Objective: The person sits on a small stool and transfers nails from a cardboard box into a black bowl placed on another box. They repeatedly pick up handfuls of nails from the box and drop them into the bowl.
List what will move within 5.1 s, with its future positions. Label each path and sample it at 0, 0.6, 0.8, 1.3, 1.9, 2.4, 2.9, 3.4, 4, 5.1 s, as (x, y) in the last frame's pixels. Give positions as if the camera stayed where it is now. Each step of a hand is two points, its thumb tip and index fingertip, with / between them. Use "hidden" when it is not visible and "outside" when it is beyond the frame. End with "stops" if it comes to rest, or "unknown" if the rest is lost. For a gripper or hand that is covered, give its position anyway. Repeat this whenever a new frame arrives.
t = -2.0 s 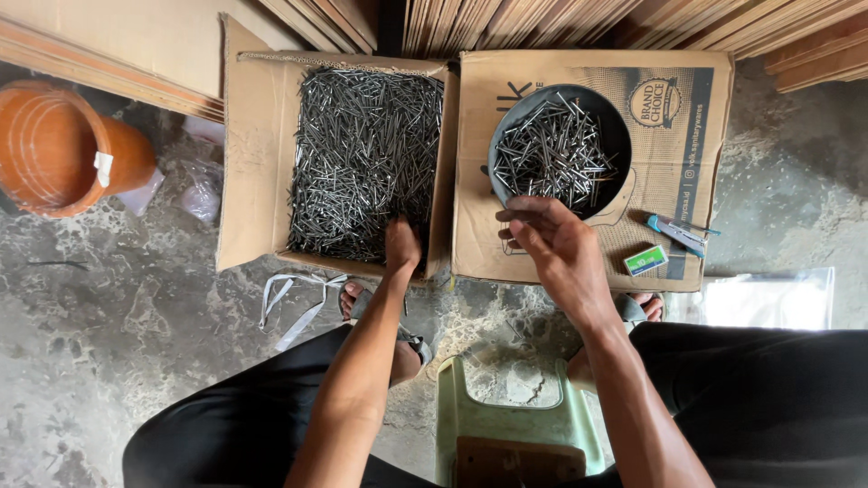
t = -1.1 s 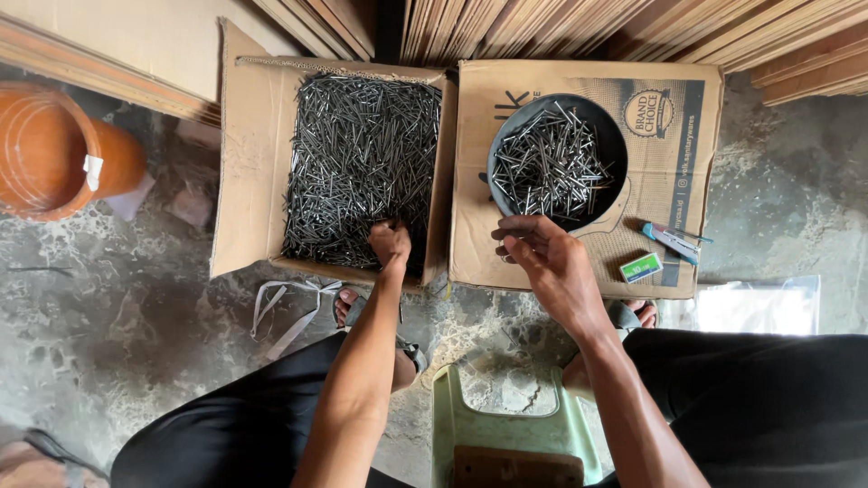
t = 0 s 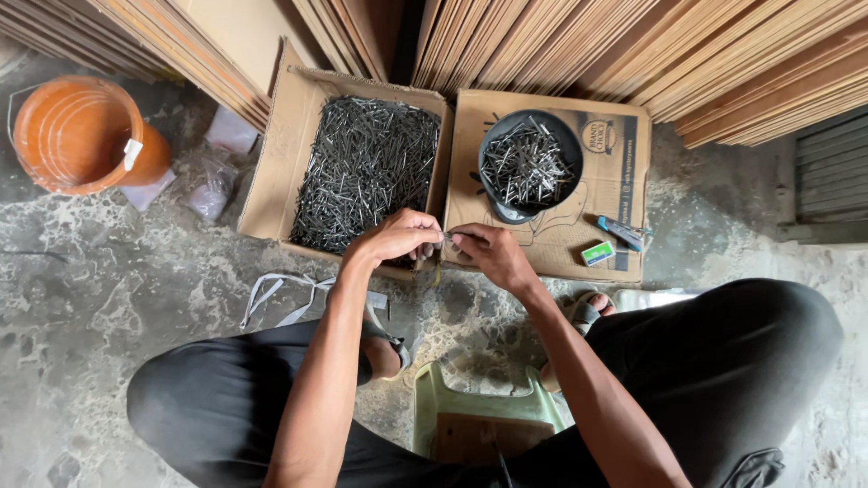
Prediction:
small bunch of nails: (446, 237) (549, 185) hidden hidden hidden hidden hidden hidden hidden hidden
small bunch of nails: hidden hidden hidden hidden hidden hidden (391, 210) (498, 204) hidden hidden
left hand: (445, 239)/(437, 249) (387, 225)/(385, 222) (383, 236)/(383, 233) (395, 237)/(397, 232) (395, 251)/(397, 239) (405, 258)/(401, 256) (399, 213)/(400, 217) (487, 217)/(501, 202) (404, 225)/(409, 217) (409, 254)/(408, 253)
right hand: (454, 241)/(447, 234) (552, 183)/(565, 174) (557, 195)/(568, 178) (524, 209)/(521, 198) (490, 209)/(484, 198) (487, 208)/(480, 199) (485, 213)/(477, 204) (519, 181)/(476, 189) (594, 160)/(539, 175) (557, 162)/(514, 164)

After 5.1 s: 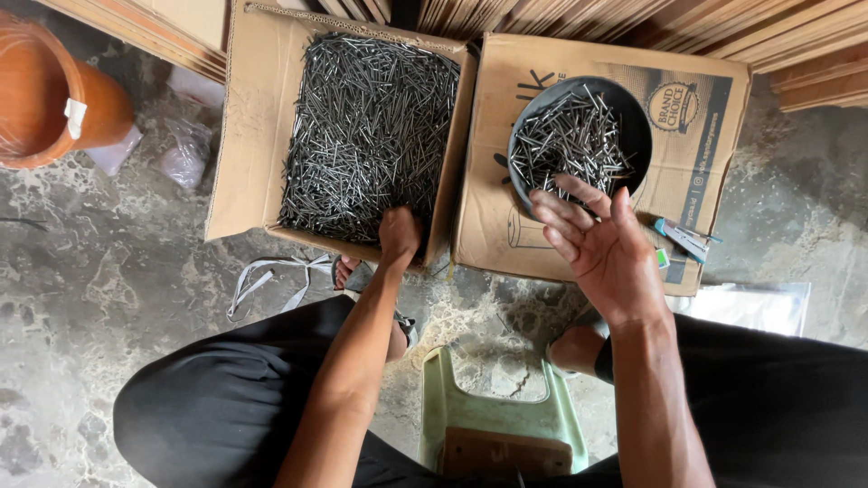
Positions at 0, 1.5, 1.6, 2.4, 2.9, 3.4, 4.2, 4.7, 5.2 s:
small bunch of nails: hidden hidden hidden hidden hidden hidden (395, 201) (558, 216) hidden
left hand: (418, 228)/(417, 227) (537, 222)/(535, 215) (537, 220)/(546, 207) (403, 217)/(406, 211) (390, 216)/(385, 196) (412, 229)/(415, 201) (399, 211)/(402, 209) (546, 230)/(558, 219) (403, 208)/(406, 200)
right hand: (626, 189)/(560, 176) (583, 196)/(540, 192) (583, 197)/(546, 189) (663, 181)/(617, 171) (636, 188)/(613, 165) (607, 189)/(582, 167) (597, 197)/(567, 176) (580, 204)/(558, 189) (639, 184)/(609, 179)

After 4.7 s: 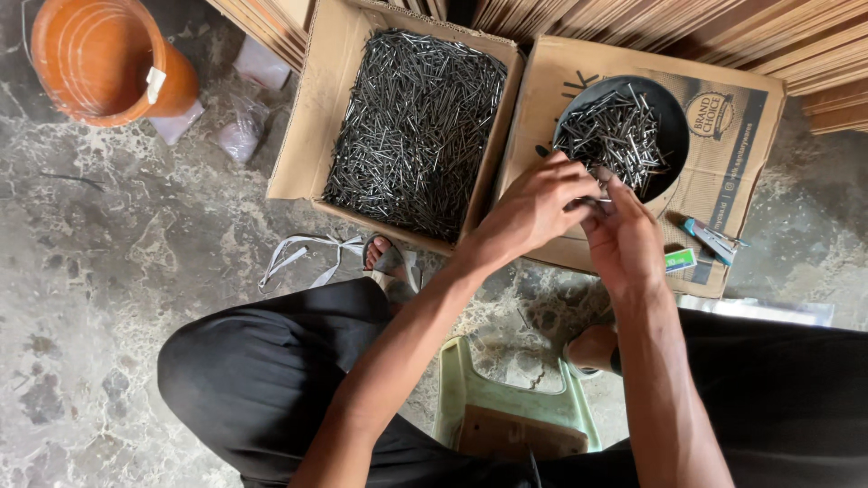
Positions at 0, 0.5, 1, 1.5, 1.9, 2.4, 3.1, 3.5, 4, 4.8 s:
small bunch of nails: hidden hidden hidden hidden hidden (420, 192) (530, 193) (636, 195) hidden hidden
left hand: (587, 206)/(600, 196) (441, 193)/(445, 186) (424, 224)/(436, 209) (425, 238)/(429, 233) (424, 226)/(427, 216) (427, 206)/(427, 187) (597, 214)/(634, 208) (616, 197)/(629, 176) (410, 186)/(410, 187) (408, 180)/(403, 164)
right hand: (621, 184)/(601, 171) (679, 168)/(647, 168) (644, 169)/(625, 155) (648, 173)/(626, 158) (648, 171)/(624, 158) (646, 171)/(623, 158) (642, 186)/(611, 182) (657, 183)/(632, 175) (665, 169)/(643, 161) (638, 178)/(621, 162)

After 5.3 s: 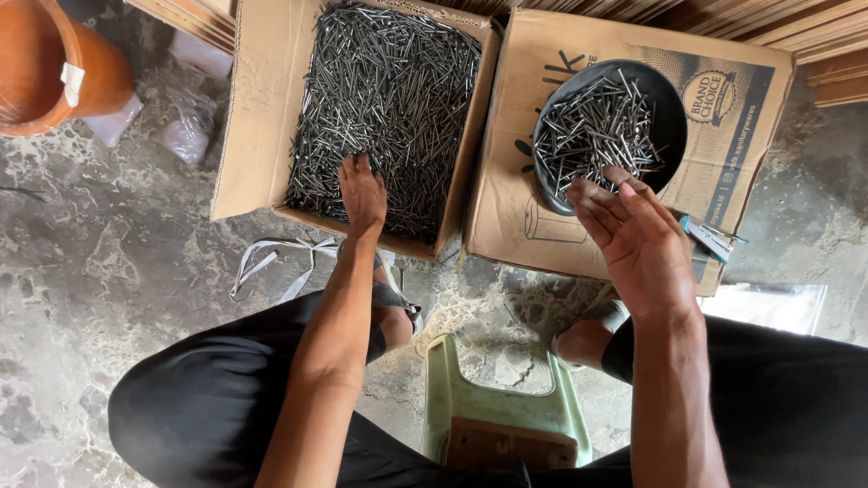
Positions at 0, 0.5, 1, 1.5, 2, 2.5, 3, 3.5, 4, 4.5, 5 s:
small bunch of nails: hidden hidden (364, 180) (404, 166) (527, 246) (606, 198) hidden hidden hidden hidden hidden
small bunch of nails: hidden hidden hidden hidden hidden hidden hidden hidden (402, 190) (511, 221) (538, 226)
left hand: (379, 177)/(369, 164) (383, 179)/(373, 169) (376, 194)/(367, 188) (398, 171)/(395, 165) (520, 259)/(531, 251) (482, 164)/(479, 132) (403, 212)/(405, 194) (419, 234)/(418, 218) (410, 197)/(411, 194) (510, 233)/(518, 222) (554, 219)/(564, 209)
right hand: (628, 191)/(609, 168) (621, 190)/(601, 170) (636, 195)/(614, 174) (609, 211)/(593, 190) (544, 212)/(503, 222) (644, 177)/(592, 176) (694, 169)/(642, 152) (670, 181)/(615, 158) (647, 190)/(595, 182) (570, 212)/(539, 193) (568, 203)/(521, 211)

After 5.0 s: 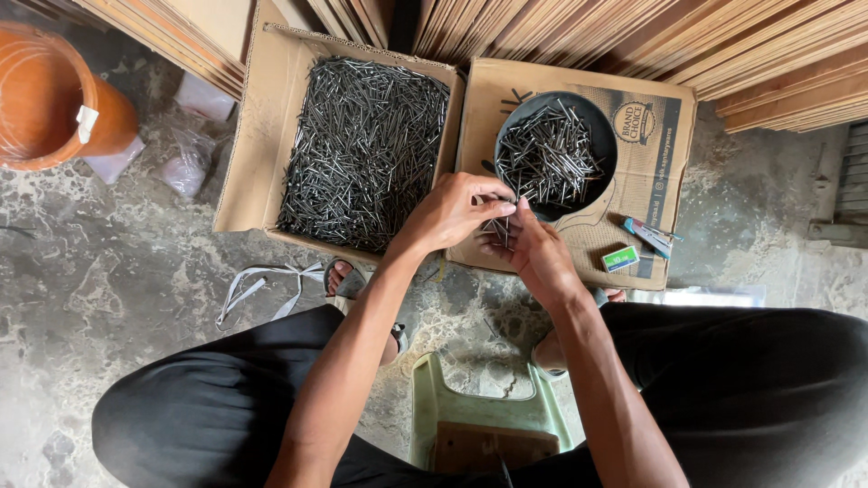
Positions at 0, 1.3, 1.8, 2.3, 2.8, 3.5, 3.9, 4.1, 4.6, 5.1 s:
small bunch of nails: (500, 220) (513, 214) (530, 204) hidden hidden hidden hidden hidden hidden hidden
small bunch of nails: hidden hidden hidden hidden hidden (377, 209) (373, 202) (441, 204) (524, 217) hidden
left hand: (511, 209)/(520, 201) (511, 245)/(530, 190) (501, 170)/(500, 151) (386, 221)/(393, 217) (395, 252)/(400, 236) (384, 208)/(385, 203) (382, 203)/(377, 189) (447, 203)/(453, 177) (528, 206)/(545, 189) (390, 177)/(402, 167)
right hand: (523, 199)/(487, 211) (517, 197)/(505, 199) (576, 173)/(531, 170) (620, 161)/(596, 148) (636, 173)/(596, 153) (604, 182)/(568, 165) (605, 185)/(571, 168) (543, 203)/(532, 186) (551, 193)/(505, 196) (624, 156)/(581, 164)

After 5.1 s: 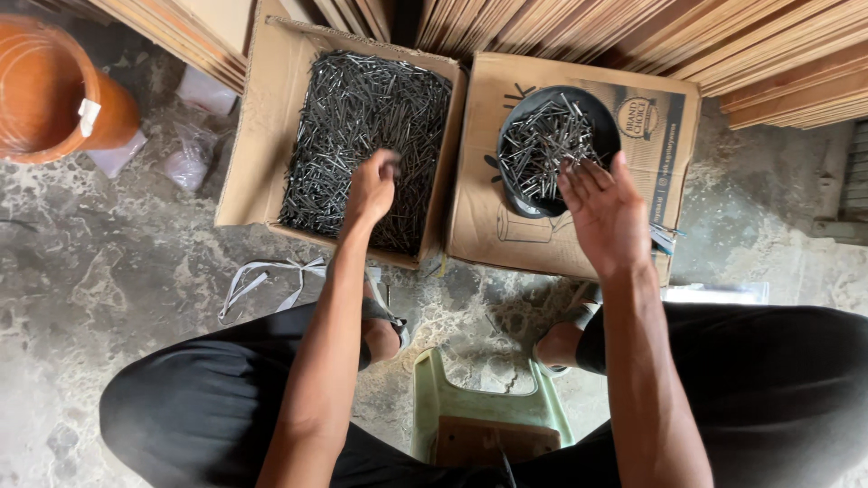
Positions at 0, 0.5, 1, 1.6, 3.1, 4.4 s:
left hand: (392, 172)/(404, 162) (393, 238)/(401, 222) (406, 254)/(407, 240) (408, 245)/(406, 239) (532, 227)/(551, 205) (398, 234)/(403, 212)
right hand: (627, 151)/(584, 159) (573, 177)/(555, 156) (569, 176)/(551, 159) (567, 180)/(551, 162) (559, 190)/(529, 189) (581, 176)/(565, 156)

